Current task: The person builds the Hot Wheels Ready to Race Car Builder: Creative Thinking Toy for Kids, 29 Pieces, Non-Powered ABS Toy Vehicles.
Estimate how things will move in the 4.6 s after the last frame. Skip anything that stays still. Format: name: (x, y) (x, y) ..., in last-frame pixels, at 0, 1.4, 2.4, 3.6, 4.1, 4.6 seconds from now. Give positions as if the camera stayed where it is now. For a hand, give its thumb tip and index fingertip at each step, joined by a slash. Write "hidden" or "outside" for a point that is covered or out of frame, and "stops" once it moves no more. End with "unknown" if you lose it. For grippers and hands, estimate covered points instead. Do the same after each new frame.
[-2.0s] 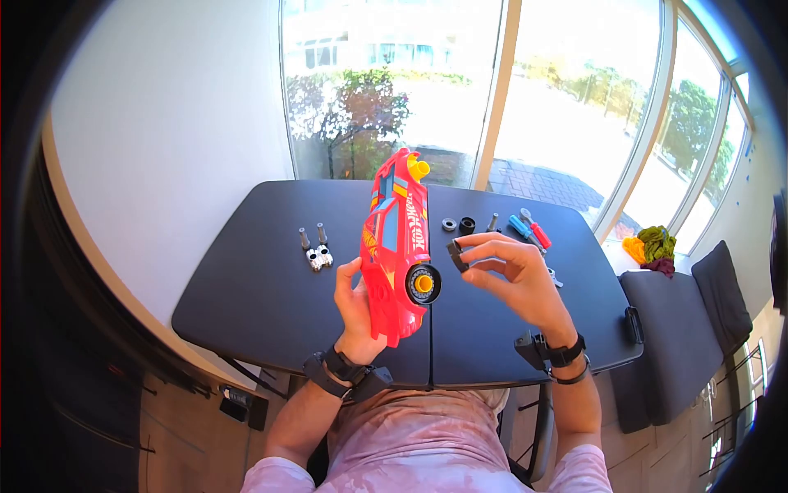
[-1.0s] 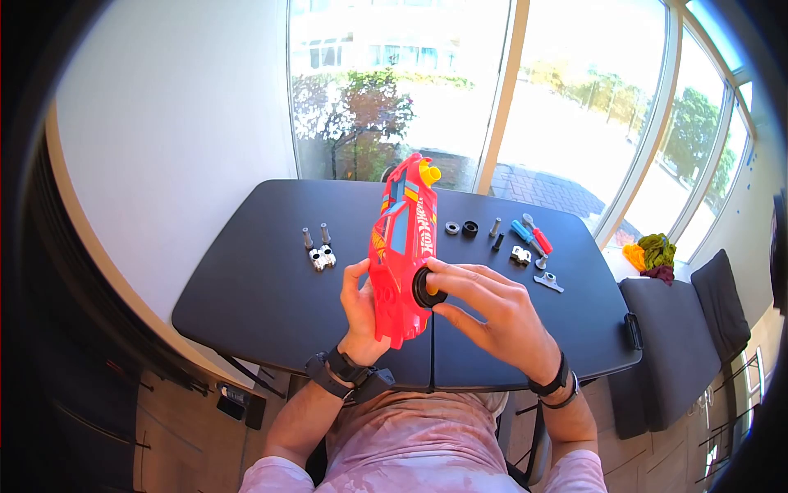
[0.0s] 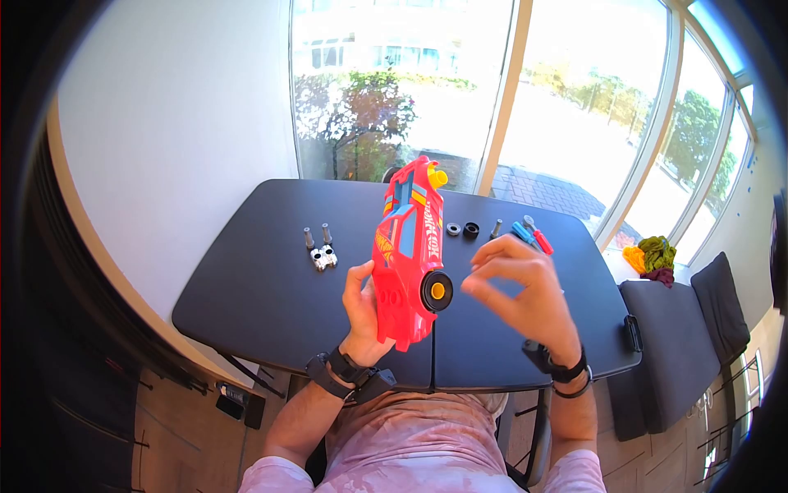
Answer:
black toy screw: hidden (462, 280) (446, 288) stops
right hand: (473, 286)/(470, 266) (467, 287)/(476, 273) (459, 295)/(454, 279) (440, 305)/(463, 293) (451, 308)/(462, 289) (446, 310)/(455, 281)

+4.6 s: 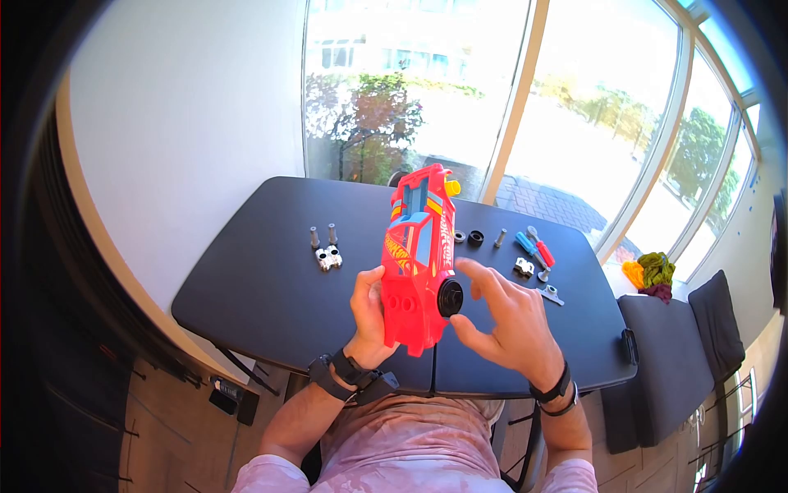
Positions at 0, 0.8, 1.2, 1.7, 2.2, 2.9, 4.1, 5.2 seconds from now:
black toy tire: (475, 238) (474, 239) (472, 226) (456, 192) (453, 187) stops
gray wheel rim: (459, 237) (459, 237) (459, 237) (459, 237) (459, 237) (475, 203) (460, 185) (453, 186)
right hand: (454, 314)/(464, 287) (478, 251)/(480, 243) (477, 232)/(479, 217) (470, 194)/(468, 197) (461, 229)/(457, 221) (474, 210)/(472, 193) (460, 202)/(456, 175) (494, 213)/(489, 208)

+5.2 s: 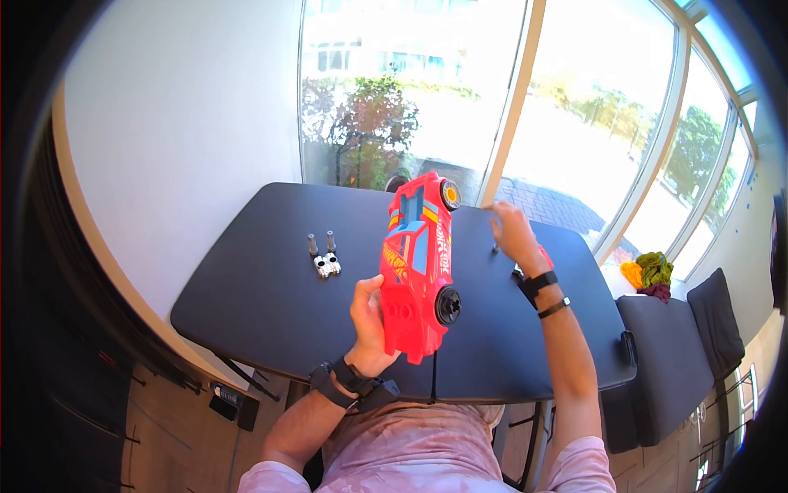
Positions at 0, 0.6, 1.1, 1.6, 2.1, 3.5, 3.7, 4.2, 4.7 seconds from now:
black wheel rim: (448, 306) (449, 307) (450, 309) (451, 311) (451, 311) (455, 317) (457, 319) (458, 323) (455, 316)
black toy screw: (453, 307) (454, 308) (455, 311) (456, 312) (456, 312) (460, 317) (461, 321) (462, 324) (460, 317)
black toy tire: (448, 195) (450, 197) (453, 198) (456, 199) (457, 202) (466, 205) (469, 208) (472, 211) (464, 203)
gray wheel rim: (452, 195) (454, 197) (457, 198) (459, 199) (461, 202) (470, 206) (472, 209) (476, 211) (468, 204)
gray toy screw: hidden (480, 206) (472, 192) (465, 199) (470, 202) (480, 205) (482, 208) (487, 210) (476, 202)
left hand: (374, 272)/(412, 264) (375, 272)/(415, 265) (377, 275)/(417, 267) stops
right hand: (492, 219)/(487, 213) (486, 214)/(484, 204) (479, 198)/(490, 187) (479, 206)/(478, 190) (487, 207)/(480, 190) (480, 212)/(490, 209) (478, 210)/(488, 209) (484, 214)/(497, 214) (490, 202)/(482, 213)

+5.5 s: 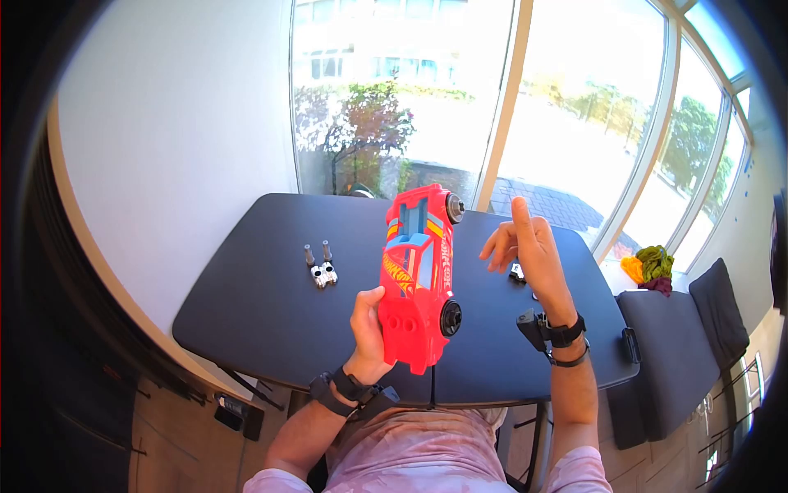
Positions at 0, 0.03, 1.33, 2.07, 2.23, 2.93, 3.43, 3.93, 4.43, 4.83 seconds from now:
red toy car body: (416, 276) (416, 276) (462, 284) stops
black wheel rim: (451, 318) (450, 318) (427, 310) hidden hidden hidden hidden hidden hidden hidden
black toy screw: (456, 319) (455, 319) (424, 309) (425, 313) (425, 313) (425, 314) (426, 315) (426, 315) hidden hidden
black toy tire: (452, 208) (453, 208) (435, 230) hidden hidden hidden hidden hidden hidden hidden
gray wheel rim: (456, 208) (456, 208) (432, 229) hidden hidden hidden hidden hidden hidden hidden
gray toy screw: (461, 207) (461, 207) (430, 228) hidden hidden hidden hidden hidden hidden hidden
chrome toy engine: (324, 275) (324, 275) (324, 275) (402, 272) (458, 315) (476, 315) (467, 316) stops
gray toy screw: (326, 251) (326, 251) (326, 251) (326, 251) (326, 251) (326, 251) (351, 262) (391, 279) (460, 306) (472, 319)
left hand: (376, 286)/(414, 275) (376, 286)/(413, 275) (325, 253)/(320, 252) (389, 274)/(384, 265) (446, 320)/(443, 306) (465, 322)/(461, 306) (342, 245)/(351, 236) (365, 247)/(369, 244) (452, 315)/(453, 302) (466, 330)/(469, 314)
right hand: (507, 204)/(489, 253) (508, 204)/(492, 256) (495, 296)/(469, 293) stops

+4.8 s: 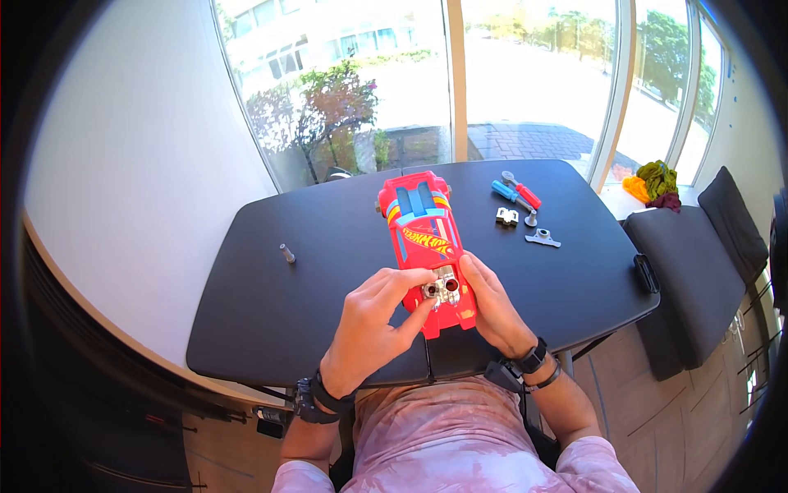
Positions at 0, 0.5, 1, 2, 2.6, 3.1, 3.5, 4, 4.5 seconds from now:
left hand: (433, 301)/(430, 284) (441, 305)/(437, 265) (433, 305)/(426, 279) (437, 304)/(434, 257) (430, 299)/(426, 270) (434, 306)/(429, 287) (440, 309)/(430, 289) (432, 307)/(427, 282) (431, 312)/(432, 282)

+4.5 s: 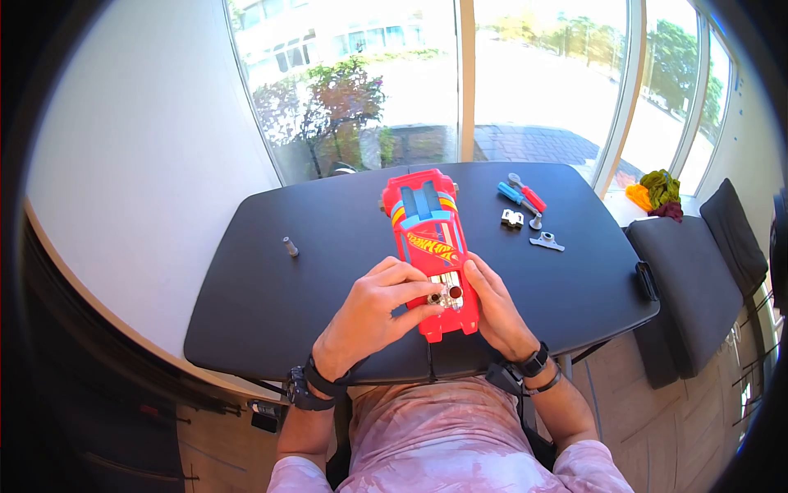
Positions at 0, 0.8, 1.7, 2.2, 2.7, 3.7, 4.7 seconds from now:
gray toy screw: (291, 246) hidden (455, 295) stops
left hand: (437, 312)/(439, 282) (289, 251)/(290, 246) (453, 306)/(456, 285) (466, 308)/(460, 280) (457, 304)/(452, 280) (453, 307)/(451, 279) (455, 304)/(448, 287)

